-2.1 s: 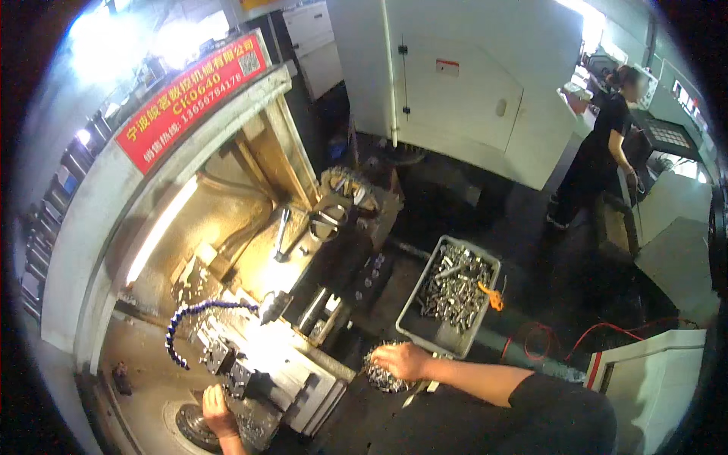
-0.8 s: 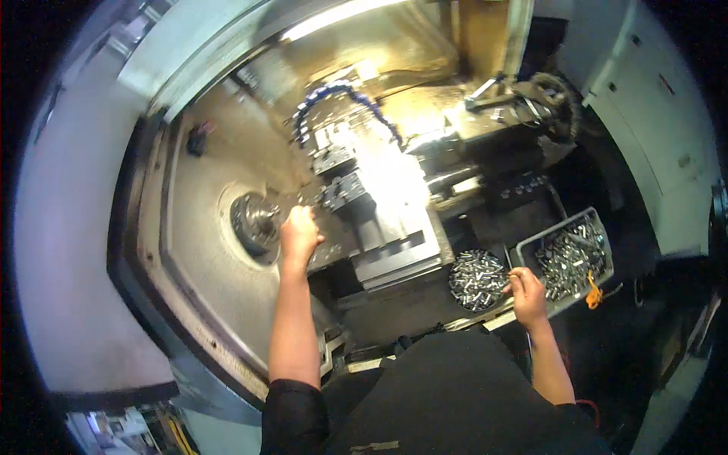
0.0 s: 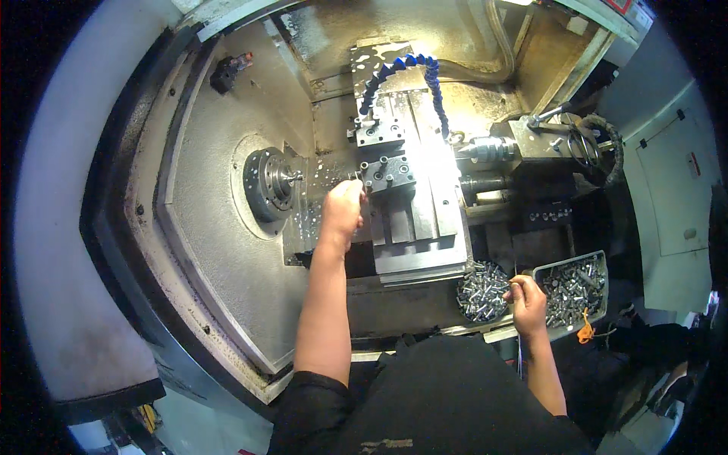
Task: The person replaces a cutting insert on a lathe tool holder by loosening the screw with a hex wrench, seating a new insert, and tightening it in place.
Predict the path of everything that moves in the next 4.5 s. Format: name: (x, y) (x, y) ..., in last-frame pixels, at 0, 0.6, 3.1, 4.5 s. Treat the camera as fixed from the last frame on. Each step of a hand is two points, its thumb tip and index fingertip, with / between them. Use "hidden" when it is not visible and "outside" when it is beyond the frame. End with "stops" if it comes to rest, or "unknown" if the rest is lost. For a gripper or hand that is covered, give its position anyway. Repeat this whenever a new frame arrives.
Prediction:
small hex wrench: (359, 180) (345, 158) (361, 170) hidden
left hand: (360, 180)/(364, 196) (347, 160)/(346, 158) (361, 160)/(353, 171) (354, 147)/(350, 161)

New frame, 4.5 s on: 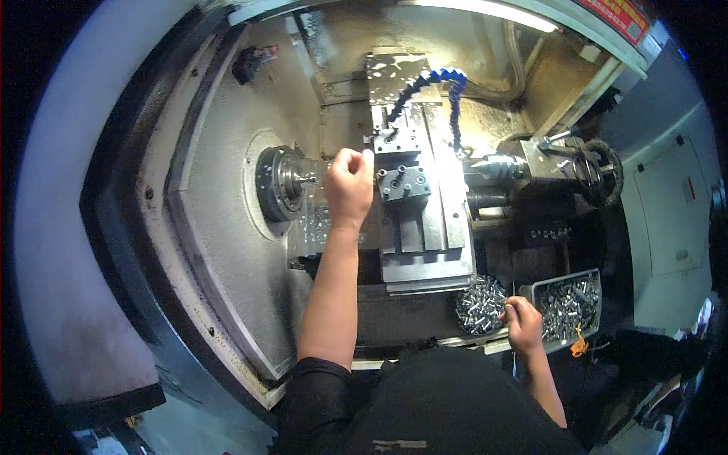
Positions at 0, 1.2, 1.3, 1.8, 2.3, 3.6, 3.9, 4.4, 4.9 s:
orange air blow gun: (578, 345) (578, 345) (578, 345) (578, 345) (578, 345) (399, 234) (389, 213) stops
small cutting insert: (505, 301) (514, 319) (511, 313) (497, 319) (424, 280) (355, 174) (364, 174) stops
left hand: (368, 150)/(362, 164) (425, 253)/(418, 240) (460, 287)/(460, 270) (489, 324)/(494, 316) (425, 288)/(432, 284) (351, 176)/(356, 175) (357, 173)/(363, 173) stops
right hand: (508, 304)/(506, 304) (516, 324)/(515, 321) (511, 320)/(511, 316) (501, 321)/(503, 317) (592, 351)/(604, 345) (404, 249)/(420, 230) (393, 229)/(413, 207) (390, 220)/(412, 202) (392, 220)/(412, 203)

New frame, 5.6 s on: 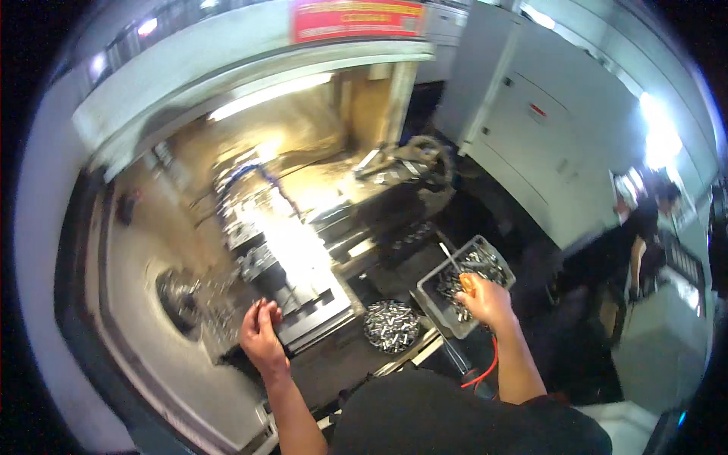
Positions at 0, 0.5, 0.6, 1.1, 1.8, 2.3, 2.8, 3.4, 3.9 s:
orange air blow gun: (465, 281) (496, 309) stops
left hand: (262, 308)/(264, 300) (330, 315)/(331, 307) (328, 318)/(329, 312) (373, 333)/(375, 329) (377, 344)/(378, 340) (370, 333)/(372, 324) (316, 318)/(322, 299) (232, 292)/(231, 284) (234, 279)/(232, 274)
right hand: (459, 295)/(467, 280) (481, 316)/(488, 311) (477, 325)/(484, 321) (425, 340)/(420, 325) (384, 338)/(389, 337) (400, 319)/(399, 318) (384, 316)/(385, 316) (389, 315)/(389, 312) (381, 315)/(380, 314)

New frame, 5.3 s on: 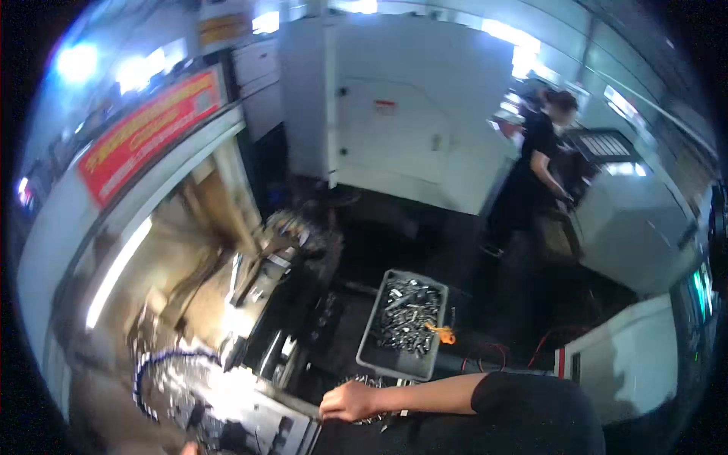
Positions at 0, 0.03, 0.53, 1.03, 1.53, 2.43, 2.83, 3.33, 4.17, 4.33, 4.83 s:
small cutting insert: hidden hidden hidden hidden hidden outside outside (210, 440) stops
left hand: (199, 454)/(194, 447) (198, 452)/(194, 446) (194, 445)/(192, 445) (199, 447)/(195, 441) (202, 438)/(200, 441) outside outside (208, 447)/(207, 441) (203, 445)/(204, 440) (205, 444)/(207, 439) (203, 439)/(205, 434)
right hand: (326, 419)/(325, 415) (326, 418)/(325, 414) (339, 404)/(339, 400) (337, 409)/(334, 405) (334, 411)/(330, 406) outside (298, 441)/(292, 440) (303, 430)/(298, 427) (314, 429)/(310, 426) (312, 432)/(308, 429) (319, 429)/(315, 426)

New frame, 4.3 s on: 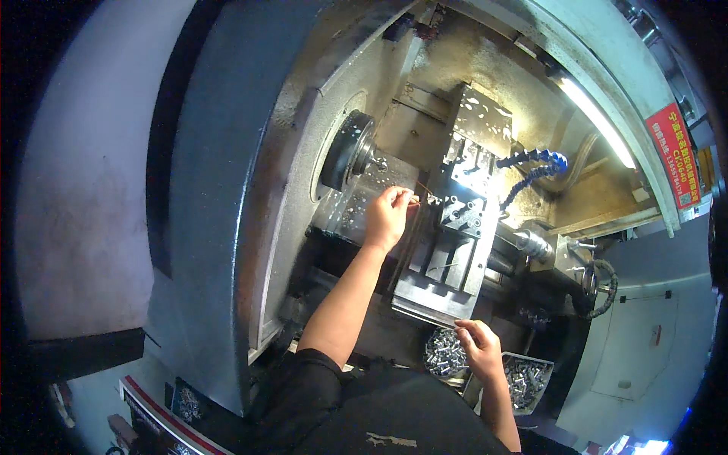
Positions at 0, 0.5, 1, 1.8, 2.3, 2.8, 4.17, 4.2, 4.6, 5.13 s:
left hand: (408, 193)/(411, 194) (414, 190)/(417, 193) (419, 187)/(422, 191) (410, 192)/(411, 194) (392, 188)/(391, 190) (415, 188)/(414, 189) (414, 189)/(425, 193) (413, 188)/(424, 192) (413, 198)/(421, 195) (421, 197)/(424, 198)
right hand: (460, 331)/(459, 325) (459, 336)/(457, 330) (458, 337)/(458, 332) (455, 336)/(456, 329) (450, 334)/(449, 327) (452, 333)/(452, 326) (421, 191)/(426, 189) (420, 190)/(424, 189) (421, 194)/(425, 193) (425, 194)/(433, 190)

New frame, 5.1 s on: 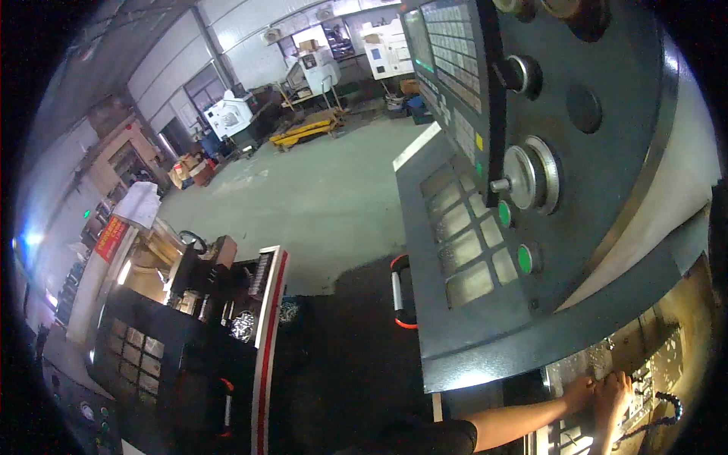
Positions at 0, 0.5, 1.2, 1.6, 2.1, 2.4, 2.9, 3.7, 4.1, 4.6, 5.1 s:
left hand: (596, 385)/(596, 387) (597, 395)/(598, 395) (601, 394)/(602, 392) (604, 395)/(605, 397) (595, 393)/(599, 394) (595, 395)/(599, 395) (582, 388)/(582, 387) (571, 392)/(565, 391) (568, 426)/(569, 424) (569, 431)/(571, 424) (585, 386)/(585, 383)
right hand: (605, 383)/(611, 385) (605, 393)/(609, 389) (621, 383)/(626, 380) (624, 384)/(626, 382) (612, 377)/(617, 376) (607, 382)/(612, 387) (591, 380)/(599, 380) (616, 369)/(618, 371) (619, 407)/(623, 407) (620, 408)/(624, 407) (615, 381)/(619, 381)

